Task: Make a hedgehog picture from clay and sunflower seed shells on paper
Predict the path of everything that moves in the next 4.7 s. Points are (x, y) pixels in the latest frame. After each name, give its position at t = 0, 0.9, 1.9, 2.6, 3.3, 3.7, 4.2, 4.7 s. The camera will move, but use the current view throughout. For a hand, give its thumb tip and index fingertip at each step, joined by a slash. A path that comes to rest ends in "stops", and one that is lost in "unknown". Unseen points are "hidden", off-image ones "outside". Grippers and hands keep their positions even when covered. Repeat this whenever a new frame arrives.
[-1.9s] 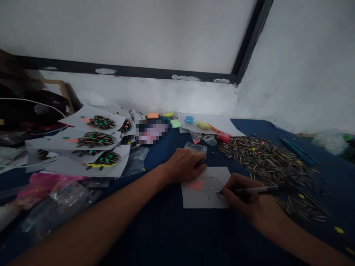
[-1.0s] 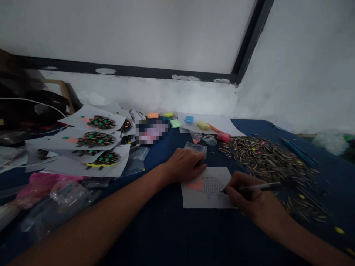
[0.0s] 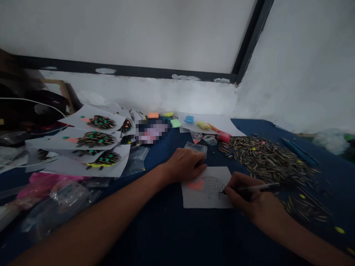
black and clear pen: (258, 188) (263, 185) (265, 189) (265, 190) stops

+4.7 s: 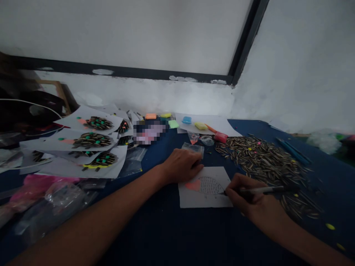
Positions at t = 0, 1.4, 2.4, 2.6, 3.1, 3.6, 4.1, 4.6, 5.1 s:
black and clear pen: (260, 191) (261, 189) (261, 189) (260, 190) (261, 189) (263, 186) (262, 187) (262, 187) (266, 184)
right hand: (225, 190)/(233, 198) (226, 189)/(234, 197) (227, 190)/(234, 198) (226, 191)/(233, 198) (227, 190)/(235, 198) (229, 186)/(239, 196) (229, 187)/(240, 197) (229, 187)/(237, 196) (231, 184)/(240, 194)

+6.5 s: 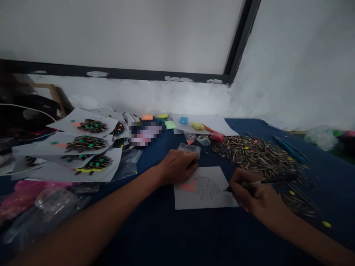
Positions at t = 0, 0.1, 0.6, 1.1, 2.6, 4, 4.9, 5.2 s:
black and clear pen: (261, 183) (259, 183) (257, 183) (256, 182) (243, 176) hidden hidden hidden
left hand: (196, 165)/(191, 166) (195, 165)/(192, 166) (195, 166)/(192, 167) (196, 165)/(191, 166) (195, 157)/(193, 162) (206, 125)/(224, 138) (217, 152)/(215, 156) (219, 155)/(217, 143)
right hand: (227, 183)/(236, 198) (228, 184)/(233, 195) (225, 184)/(234, 195) (225, 184)/(235, 195) (243, 168)/(227, 158) (199, 155)/(201, 158) (211, 155)/(212, 159) (210, 155)/(219, 160)

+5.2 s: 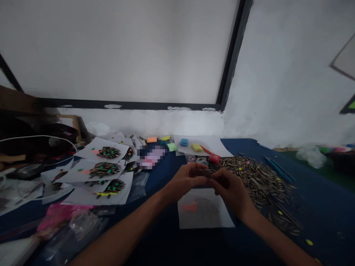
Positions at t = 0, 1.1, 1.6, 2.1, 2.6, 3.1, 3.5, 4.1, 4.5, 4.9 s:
dark gray piece of clay: (208, 174) (208, 180) (210, 179) (206, 180) (211, 180) (213, 181) (215, 181) (213, 188) (210, 177) (210, 179)
left hand: (212, 180)/(211, 169) (213, 187)/(210, 192) (216, 190)/(215, 183) (213, 190)/(210, 192) (213, 189)/(210, 191) (216, 186)/(214, 192) (217, 185)/(220, 184) (217, 185)/(217, 191) (213, 179)/(215, 180) (212, 179)/(213, 183)
right hand: (205, 179)/(213, 183) (210, 176)/(208, 173) (212, 174)/(213, 181) (208, 180)/(207, 178) (214, 171)/(211, 177) (216, 171)/(212, 176) (214, 172)/(214, 180) (211, 176)/(212, 182) (212, 176)/(211, 176) (213, 175)/(211, 173)

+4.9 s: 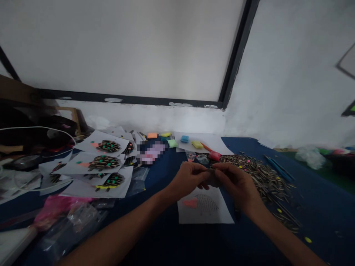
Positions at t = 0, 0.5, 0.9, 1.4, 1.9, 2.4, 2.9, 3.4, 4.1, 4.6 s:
left hand: (213, 175)/(214, 180) (213, 170)/(211, 178) (210, 168)/(210, 171) (218, 183)/(216, 183) (216, 177)/(216, 177) (214, 168)/(214, 176) (216, 181)/(213, 177) (216, 181)/(215, 180) (217, 178)/(220, 181) (216, 176)/(217, 183)
right hand: (215, 171)/(212, 170) (213, 175)/(212, 176) (213, 173)/(212, 173) (213, 176)/(212, 178) (215, 174)/(214, 177) (216, 174)/(212, 174) (217, 172)/(215, 173) (217, 172)/(216, 175) (218, 172)/(212, 171) (217, 173)/(209, 166)

